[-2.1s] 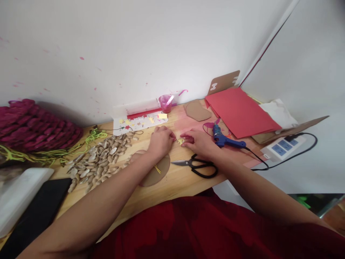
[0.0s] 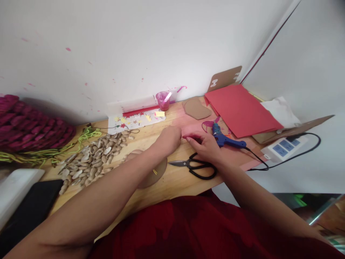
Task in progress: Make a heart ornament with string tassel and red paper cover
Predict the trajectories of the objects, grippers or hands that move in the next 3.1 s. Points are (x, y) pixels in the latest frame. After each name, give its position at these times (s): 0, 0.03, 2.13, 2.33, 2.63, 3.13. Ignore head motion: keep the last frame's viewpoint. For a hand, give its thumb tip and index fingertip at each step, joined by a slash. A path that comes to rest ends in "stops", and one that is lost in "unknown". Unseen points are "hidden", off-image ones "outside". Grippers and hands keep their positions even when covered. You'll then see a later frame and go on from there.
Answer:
right hand: (187, 138)/(183, 137) (187, 138)/(183, 137) (180, 145)/(177, 137) (179, 147)/(173, 140) (181, 145)/(178, 136) (182, 145)/(178, 139)

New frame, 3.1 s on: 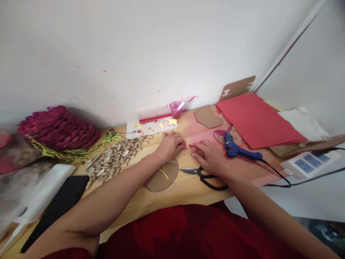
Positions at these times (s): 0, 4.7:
right hand: (193, 153)/(189, 146) (213, 177)/(210, 168)

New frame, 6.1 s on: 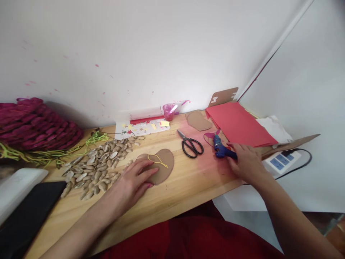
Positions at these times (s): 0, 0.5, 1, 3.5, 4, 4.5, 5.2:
blue hot glue gun: (222, 149) (235, 140) (246, 138) hidden hidden hidden (185, 148)
long yellow-green string: (98, 138) (98, 138) (98, 138) (98, 138) (98, 138) (83, 139) (86, 116)
left hand: (150, 180)/(158, 170) (151, 179)/(153, 161) (153, 178)/(155, 159) (59, 152)/(66, 154) (66, 153)/(72, 154) (62, 140)/(65, 146) (59, 102)/(54, 107)
right hand: (229, 154)/(227, 144) (240, 148)/(236, 140) (249, 157)/(243, 149) unknown

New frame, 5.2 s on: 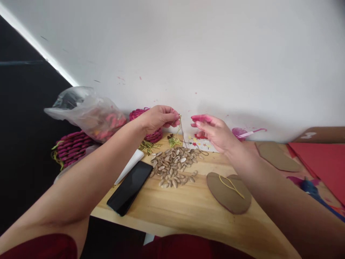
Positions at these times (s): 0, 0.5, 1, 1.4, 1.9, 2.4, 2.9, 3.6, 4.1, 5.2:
long yellow-green string: (181, 127) (184, 138) (182, 141) (182, 142) (181, 146) (181, 148) (181, 152) (184, 154) (185, 154) (184, 119)
left hand: (181, 117)/(177, 120) (187, 138)/(183, 139) (183, 135)/(181, 141) (186, 143)/(182, 149) (184, 148)/(179, 153) (182, 144)/(179, 151) (187, 147)/(184, 153) (189, 155)/(190, 159) (190, 156)/(191, 158) (159, 86)/(164, 92)
right hand: (194, 123)/(192, 120) (182, 144)/(180, 137) (187, 140)/(186, 141) (188, 142)/(186, 144) (188, 144)/(186, 145) (189, 145)/(188, 147) (188, 147)/(187, 149) (190, 148)/(188, 150) (189, 148)/(188, 150) (193, 134)/(190, 136)

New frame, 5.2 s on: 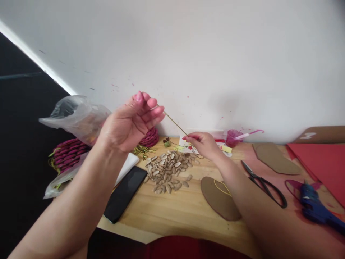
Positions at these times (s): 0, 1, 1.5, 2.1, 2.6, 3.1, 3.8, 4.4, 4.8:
long yellow-green string: (175, 124) (191, 139) (173, 134) (176, 149) (176, 152) (167, 141) (173, 146) (174, 155) (175, 155)
left hand: (142, 95)/(146, 100) (185, 112)/(188, 119) (165, 103)/(167, 108) (179, 147)/(179, 151) (178, 147)/(179, 151) (163, 130)/(167, 131) (177, 148)/(175, 151) (177, 151)/(177, 154) (178, 151)/(178, 155)
right hand: (186, 138)/(183, 140) (190, 128)/(181, 125) (173, 144)/(171, 151) (180, 143)/(178, 149) (179, 142)/(177, 147) (171, 153)/(174, 160) (176, 148)/(181, 156) (178, 146)/(183, 154) (179, 144)/(181, 151)

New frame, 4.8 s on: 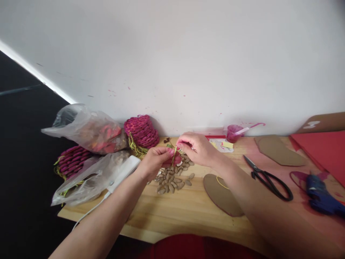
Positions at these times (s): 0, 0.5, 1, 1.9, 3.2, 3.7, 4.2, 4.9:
black scissors: (265, 177) (265, 177) (265, 177) (265, 177) hidden (260, 175) (246, 185) (218, 184)
long yellow-green string: (175, 155) (175, 155) (175, 154) (177, 157) (176, 158) (179, 163) (184, 169) (185, 168)
left hand: (177, 150)/(178, 155) (176, 150)/(178, 154) (176, 151)/(178, 153) (179, 153)/(181, 156) (178, 157)/(179, 154) (184, 160)/(183, 158) (189, 167)/(190, 165) (190, 170)/(189, 169)

